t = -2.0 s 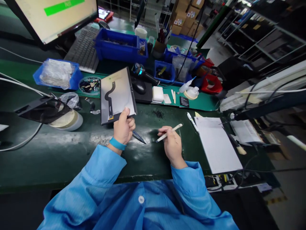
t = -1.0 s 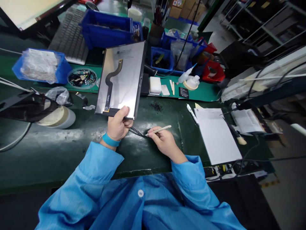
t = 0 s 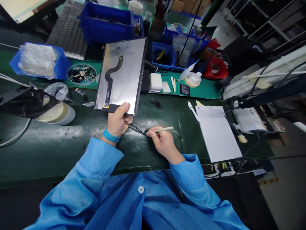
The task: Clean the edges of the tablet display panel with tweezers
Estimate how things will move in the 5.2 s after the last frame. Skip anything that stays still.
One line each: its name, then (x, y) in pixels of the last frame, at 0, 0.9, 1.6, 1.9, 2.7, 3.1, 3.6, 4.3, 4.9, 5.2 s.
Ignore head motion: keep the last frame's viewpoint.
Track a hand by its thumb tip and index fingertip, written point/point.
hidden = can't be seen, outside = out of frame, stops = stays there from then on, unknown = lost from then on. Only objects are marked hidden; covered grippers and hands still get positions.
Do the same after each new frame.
silver tablet display panel: (121, 77) (117, 76) (104, 73) (95, 73) (108, 77) (117, 80) (121, 81) (126, 85) (130, 87) (132, 91)
black tweezers: (135, 128) (136, 128) (133, 125) (128, 123) (132, 125) (137, 123) (162, 96) (155, 114) (160, 114) (170, 106)
long pale wooden stick: (160, 130) (162, 126) (149, 126) (164, 108) (183, 113) stops
left hand: (130, 102)/(122, 113) (127, 100)/(120, 113) (118, 96)/(113, 111) (115, 94)/(110, 107) (122, 97)/(118, 109) (130, 103)/(124, 113) (132, 109)/(128, 98) (136, 110)/(130, 101) (140, 113)/(136, 108) unknown
right hand: (149, 132)/(147, 134) (155, 128)/(150, 130) (145, 128)/(146, 132) (159, 107)/(157, 110) (157, 126)/(150, 122) (141, 121)/(137, 120) (160, 104)/(161, 96) (149, 114)/(145, 113) (153, 112)/(149, 112) (163, 106)/(157, 107)

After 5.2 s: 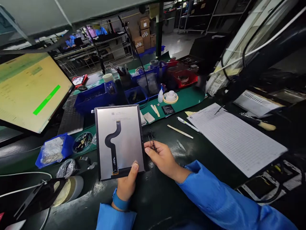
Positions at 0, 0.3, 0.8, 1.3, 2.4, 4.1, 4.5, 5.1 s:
right hand: (144, 149)/(143, 148) (147, 144)/(150, 150) (149, 148)/(150, 149) (150, 146)/(151, 149) (152, 148)/(153, 150) (149, 148)/(149, 150) (151, 141)/(144, 139) (148, 145)/(142, 142)

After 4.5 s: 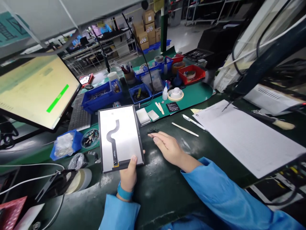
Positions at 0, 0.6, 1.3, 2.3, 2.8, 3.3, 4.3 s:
black tweezers: (155, 136) (152, 142) (152, 142) (152, 142) (152, 143) (152, 146) (147, 158)
left hand: (134, 155)/(138, 151) (136, 156)/(133, 149) (137, 156)/(135, 150) (136, 157)/(133, 150) (137, 156)/(134, 149) (136, 156)/(133, 149) (129, 150)/(127, 145)
right hand: (155, 138)/(147, 135) (151, 142)/(145, 138) (151, 142)/(147, 140) (151, 143)/(146, 139) (151, 143)/(146, 141) (151, 146)/(145, 144) (149, 159)/(142, 159)

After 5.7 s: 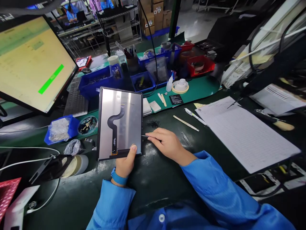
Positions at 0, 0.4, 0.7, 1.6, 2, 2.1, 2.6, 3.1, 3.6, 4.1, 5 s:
silver tablet display panel: (120, 123) (119, 123) (116, 123) (114, 123) (114, 124) (114, 124) (114, 125) (115, 124) (116, 124) (115, 124) (126, 124)
black tweezers: (151, 137) (150, 141) (147, 147) (148, 155) (159, 128) (161, 126) (164, 124) (162, 123) (163, 126) (161, 126) (160, 139)
left hand: (135, 146)/(135, 144) (133, 144)/(131, 139) (131, 143)/(129, 138) (128, 142)/(126, 134) unknown
right hand: (149, 137)/(144, 135) (149, 140)/(144, 139) (147, 147)/(142, 146) (146, 156)/(141, 156) (157, 127)/(153, 124) (159, 126)/(156, 123) (162, 125)/(159, 121) (162, 124)/(159, 119) (162, 127)/(158, 123) (161, 128)/(158, 119) (147, 139)/(150, 145)

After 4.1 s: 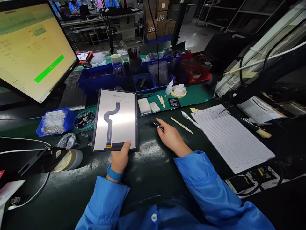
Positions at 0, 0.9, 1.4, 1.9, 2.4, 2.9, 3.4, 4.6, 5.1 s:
silver tablet display panel: (116, 119) (126, 121) (125, 123) (125, 123) (127, 122) (127, 122) (127, 122) (117, 120) (120, 120)
black tweezers: (159, 126) (159, 137) (158, 136) (159, 135) (159, 135) (159, 136) (160, 135) (152, 133) (150, 135)
left hand: (130, 139)/(126, 131) (140, 145)/(139, 140) (143, 146)/(142, 143) (144, 146)/(143, 143) (145, 145)/(146, 143) (144, 146)/(145, 142) (144, 145)/(146, 142) (132, 140)/(126, 132) (133, 139)/(126, 130)
right hand: (159, 128)/(156, 119) (147, 136)/(149, 143) (151, 141)/(150, 144) (150, 138)/(153, 144) (150, 139)/(152, 143) (150, 139)/(149, 142) (150, 138)/(149, 141) (151, 136)/(144, 134) (150, 137)/(143, 130)

